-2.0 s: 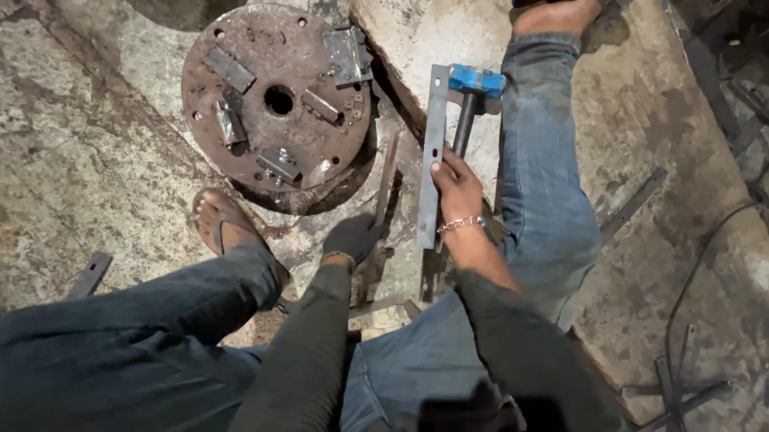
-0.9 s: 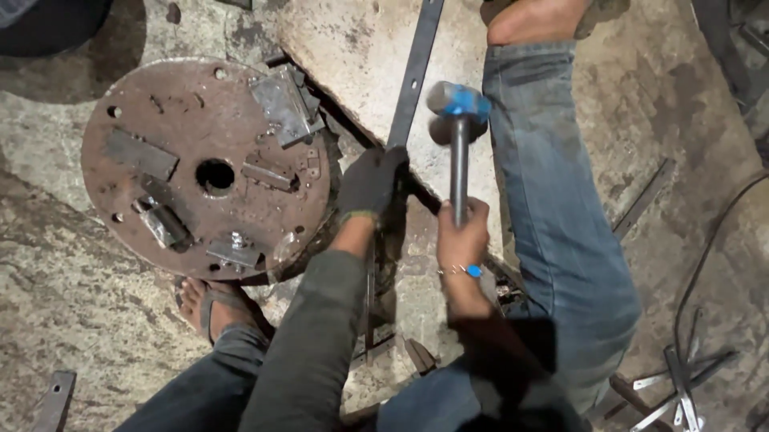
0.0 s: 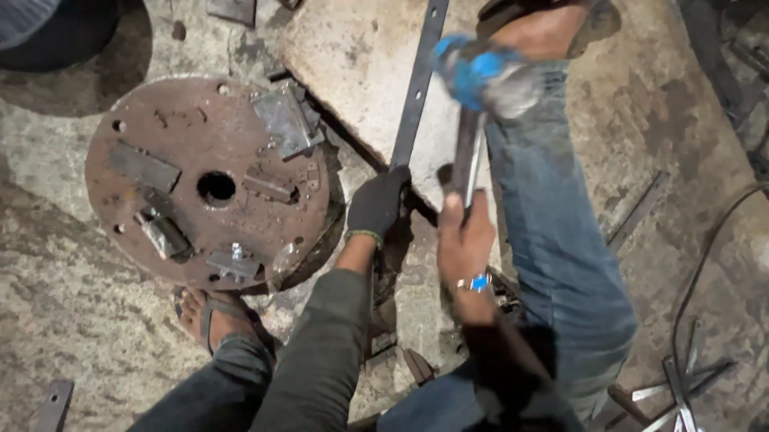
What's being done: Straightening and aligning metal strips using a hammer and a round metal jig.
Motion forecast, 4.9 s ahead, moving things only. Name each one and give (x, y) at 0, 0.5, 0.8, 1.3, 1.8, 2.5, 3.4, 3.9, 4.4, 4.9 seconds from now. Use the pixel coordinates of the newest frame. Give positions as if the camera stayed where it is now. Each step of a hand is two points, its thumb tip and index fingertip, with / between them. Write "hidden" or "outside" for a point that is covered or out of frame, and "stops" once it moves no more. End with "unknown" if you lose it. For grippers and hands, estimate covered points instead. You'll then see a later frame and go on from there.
blue-headed hammer: (469, 150) (458, 139) (419, 140) (421, 144) (424, 140) (416, 178) (427, 155) (417, 164) (436, 179) (426, 229)
flat grey metal strip with holes: (417, 98) (399, 121) (379, 132) (383, 143) (374, 135) (378, 130) (378, 137) (371, 154) (345, 136) (370, 170)
left hand: (402, 191)/(405, 176) (386, 201)/(393, 187) (369, 209)/(375, 198) (370, 224)/(379, 204) (363, 217)/(370, 201) (374, 189)/(375, 201) (375, 217)/(383, 203) (371, 213)/(368, 237) (341, 220)/(349, 245) (380, 215)/(385, 233)
right hand: (446, 200)/(444, 204) (436, 187)/(439, 184) (408, 178)/(418, 187) (411, 175)/(418, 184) (414, 176)/(432, 169) (405, 210)/(415, 206) (416, 184)/(417, 181) (397, 177)/(406, 180) (399, 183)/(420, 188) (373, 197)/(382, 157)

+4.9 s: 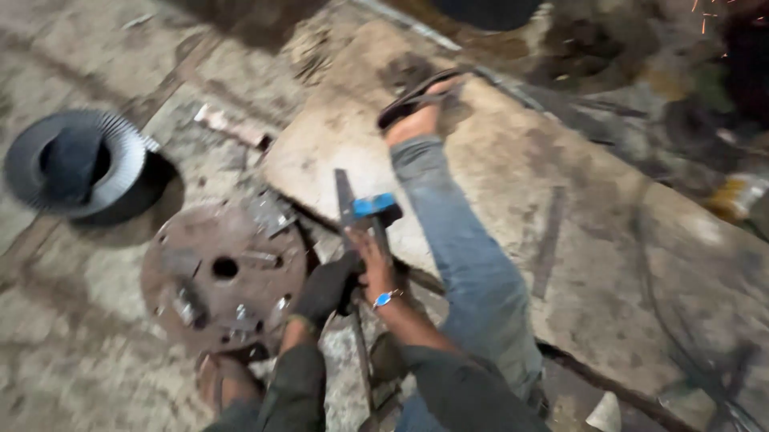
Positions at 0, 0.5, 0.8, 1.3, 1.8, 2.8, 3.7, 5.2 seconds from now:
blue-headed hammer: (382, 240) (382, 240) (382, 240) (382, 240) (382, 240) (393, 244) (383, 214) (397, 227)
flat grey metal strip with holes: (348, 234) (355, 246) (374, 233) (338, 249) (338, 236) (347, 231) (359, 237) (361, 205)
left hand: (353, 255)/(363, 273) (316, 251)/(309, 239) (351, 271)/(365, 285) (327, 244)/(351, 262) (324, 233)/(352, 245) (358, 278)/(357, 266) (372, 284)/(369, 270) (365, 249)/(367, 264)
right hand: (360, 259)/(361, 230) (376, 243)/(383, 238) (386, 225)/(388, 223) (351, 259)/(352, 251) (351, 257)/(348, 244) (386, 264)/(391, 276) (389, 236)/(382, 259) (392, 256)/(392, 271)

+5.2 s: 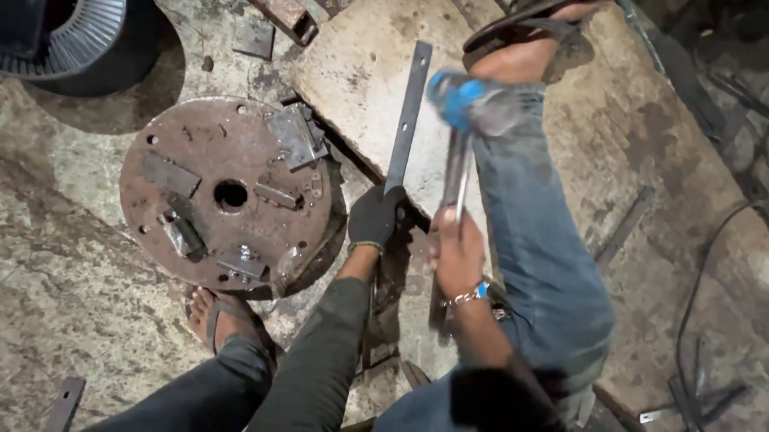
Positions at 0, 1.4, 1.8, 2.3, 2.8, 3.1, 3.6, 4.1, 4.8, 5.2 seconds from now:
blue-headed hammer: (457, 174) (423, 195) (428, 178) (426, 176) (437, 165) (446, 160) (432, 156) stops
flat grey metal strip with holes: (405, 127) (404, 112) (406, 145) (400, 171) (401, 186) (399, 200) (398, 214) (413, 204) (417, 209) (406, 217)
long thin rusty metal bar: (373, 310) (373, 310) (373, 310) (373, 310) (373, 310) (373, 310) (373, 310) (373, 310) (383, 247) (401, 232)
left hand: (400, 185)/(396, 200) (392, 184)/(392, 200) (399, 219)/(403, 216) (397, 249)/(401, 239) (398, 270)/(405, 261) (401, 277)/(407, 275) (408, 302)/(401, 304) (389, 267)/(376, 265) (382, 223)/(369, 207) (395, 193)/(377, 172)
right hand: (445, 212)/(435, 225) (428, 218)/(419, 240) (430, 193)/(422, 217) (433, 199)/(422, 225) (442, 181)/(425, 205) (439, 176)/(451, 188) (398, 190)/(417, 185) (414, 217)/(415, 196) (414, 221)/(421, 198) (408, 233)/(412, 210)

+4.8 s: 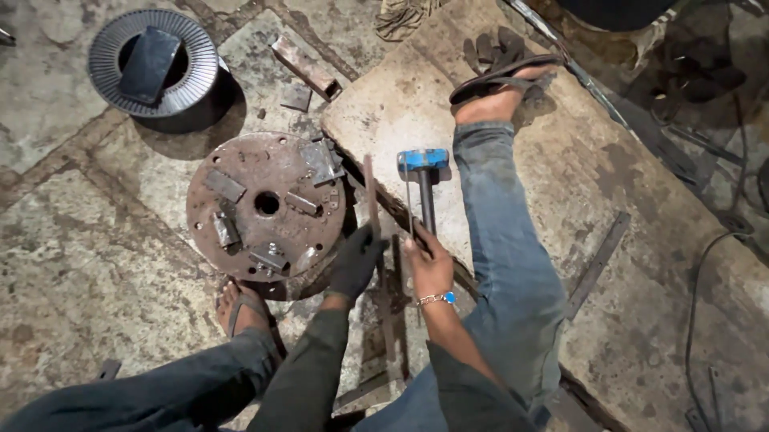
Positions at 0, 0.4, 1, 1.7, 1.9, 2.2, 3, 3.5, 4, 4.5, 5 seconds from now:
flat grey metal strip with holes: (412, 234) (400, 236) (403, 225) (407, 214) (404, 215) (405, 213) (402, 220) (416, 221) (413, 229) (390, 188) (387, 163)
long thin rusty metal bar: (379, 254) (388, 235) (387, 218) (389, 216) (389, 214) (391, 214) (394, 219) (387, 250) (387, 311) (393, 323) (393, 323)
left hand: (382, 242)/(373, 231) (390, 213)/(379, 201) (390, 201)/(385, 191) (389, 202)/(388, 192) (388, 202)/(385, 192) (389, 200)/(386, 193) (388, 201)/(387, 199) (388, 226)/(376, 230) (391, 292)/(378, 289) (384, 223)/(392, 232) (382, 193)/(384, 211)
right hand: (409, 243)/(416, 226) (401, 247)/(406, 231) (402, 239)/(408, 222) (409, 233)/(408, 222) (407, 232)/(410, 220) (411, 228)/(411, 218) (404, 235)/(409, 220) (408, 230)/(422, 213) (413, 225)/(419, 216) (421, 212)/(432, 195) (431, 219)/(446, 219)

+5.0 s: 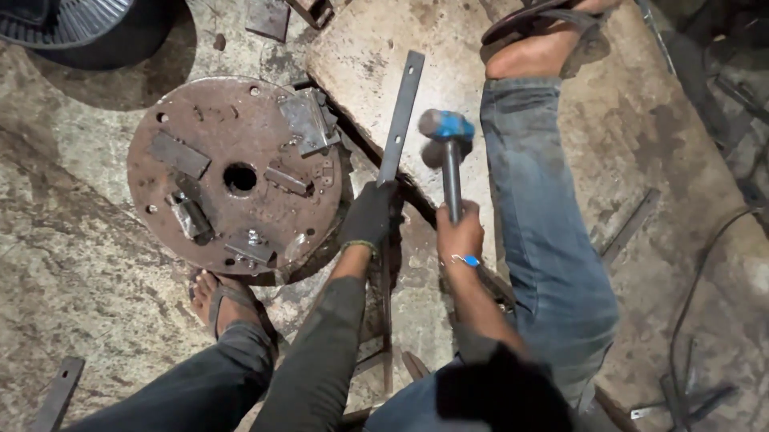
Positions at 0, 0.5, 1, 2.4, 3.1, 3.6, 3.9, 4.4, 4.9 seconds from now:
blue-headed hammer: (452, 182) (443, 174) (437, 174) (424, 215) (432, 203) (442, 176) (445, 189) (468, 210) (475, 270)
flat grey metal strip with holes: (396, 138) (416, 121) (407, 155) (399, 185) (407, 170) (401, 187) (402, 205) (399, 217) (396, 227)
left hand: (390, 179)/(390, 199) (403, 186)/(399, 179) (395, 202)/(392, 216) (393, 236)/(392, 225) (404, 220)/(404, 212) (396, 245)/(396, 237) (405, 272)/(400, 258) (383, 243)/(404, 273) (379, 206)/(411, 240)
right hand: (445, 206)/(462, 205) (437, 193)/(445, 197) (439, 185)/(442, 190) (425, 232)/(419, 242) (433, 212)/(424, 228) (440, 184)/(429, 209) (443, 187)/(439, 203) (451, 194)/(464, 204) (433, 238)/(431, 208)

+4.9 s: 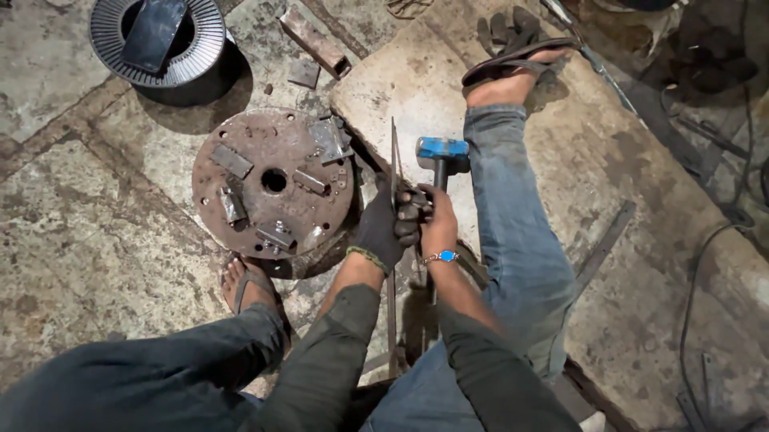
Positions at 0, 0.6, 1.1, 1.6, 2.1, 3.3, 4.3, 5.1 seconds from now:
blue-headed hammer: (440, 187) (440, 187) (440, 187) (442, 185) (435, 180) (434, 171) (444, 168) (441, 170)
flat grey metal strip with holes: (393, 192) (413, 173) (421, 179) (398, 181) (398, 169) (406, 197) (403, 199) (413, 202)
left hand: (380, 177)/(404, 201) (395, 169)/(409, 213) (407, 236)/(401, 238) (385, 180)/(408, 202) (394, 198)/(397, 209) (403, 246)/(403, 234) (383, 229)/(407, 246) (406, 294)/(384, 287)
right hand: (426, 214)/(423, 187) (422, 188)/(419, 169) (433, 170)/(441, 171) (430, 216)/(456, 210) (436, 205)/(435, 224) (439, 200)/(432, 220) (438, 182)/(451, 188) (414, 208)/(420, 206)

